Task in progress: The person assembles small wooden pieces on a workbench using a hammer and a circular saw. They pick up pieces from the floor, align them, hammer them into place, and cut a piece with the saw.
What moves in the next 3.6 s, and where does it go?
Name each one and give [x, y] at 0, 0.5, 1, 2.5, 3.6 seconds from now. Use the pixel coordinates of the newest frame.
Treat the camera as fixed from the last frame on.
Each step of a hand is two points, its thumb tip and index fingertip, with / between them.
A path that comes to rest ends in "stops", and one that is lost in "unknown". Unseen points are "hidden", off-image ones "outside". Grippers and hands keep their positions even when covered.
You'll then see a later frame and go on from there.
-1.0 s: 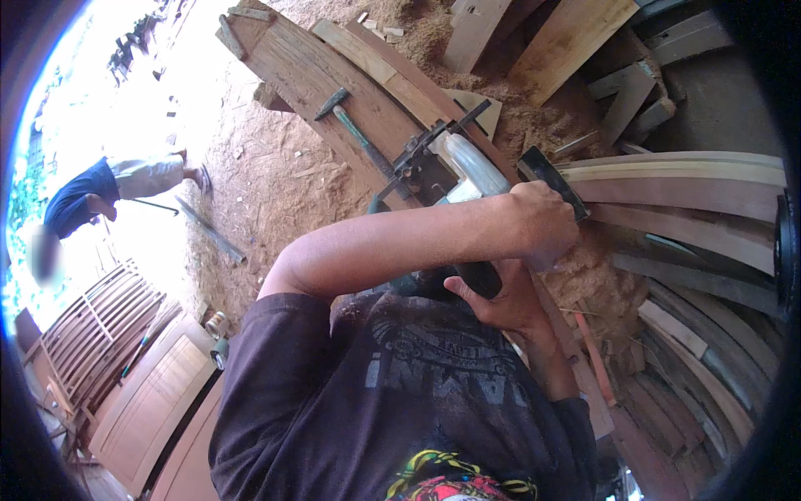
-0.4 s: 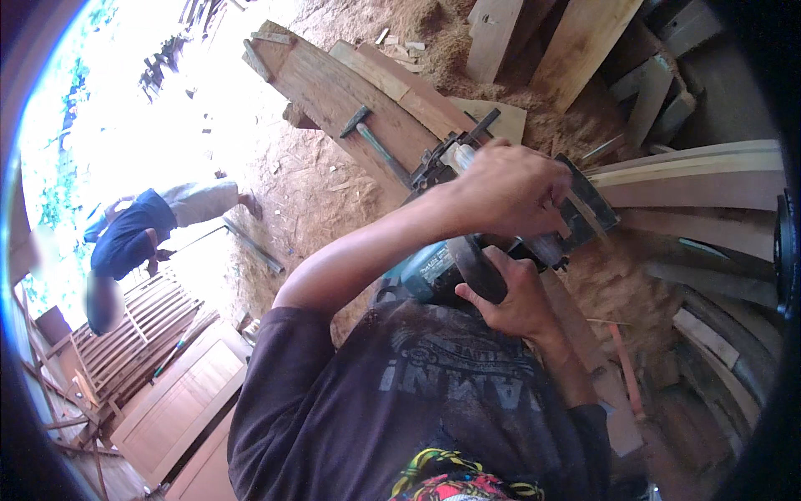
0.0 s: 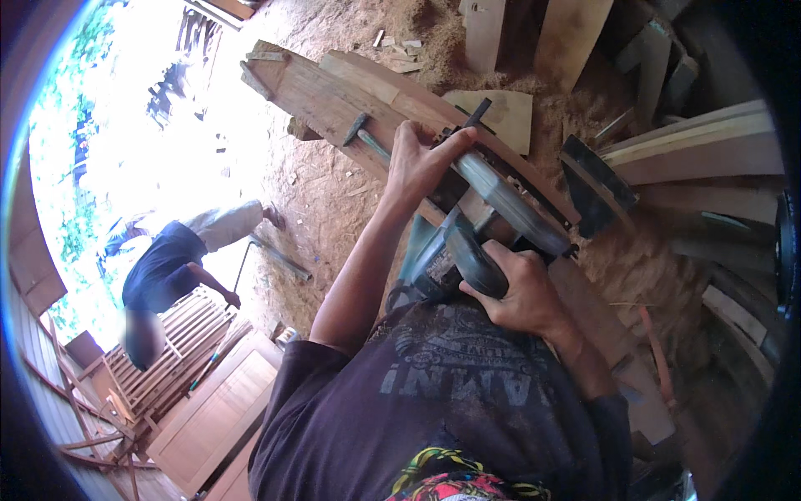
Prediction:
teal and silver circular saw: [483, 218] [480, 213] [467, 204] [461, 197] [454, 194]
left hand: [470, 135]/[428, 138] [455, 129]/[414, 134] [436, 122]/[408, 130] [422, 112]/[405, 123] [414, 109]/[398, 121]
right hand: [468, 284]/[482, 265] [471, 290]/[476, 260] [459, 287]/[460, 246] [438, 279]/[451, 247] [437, 274]/[442, 243]

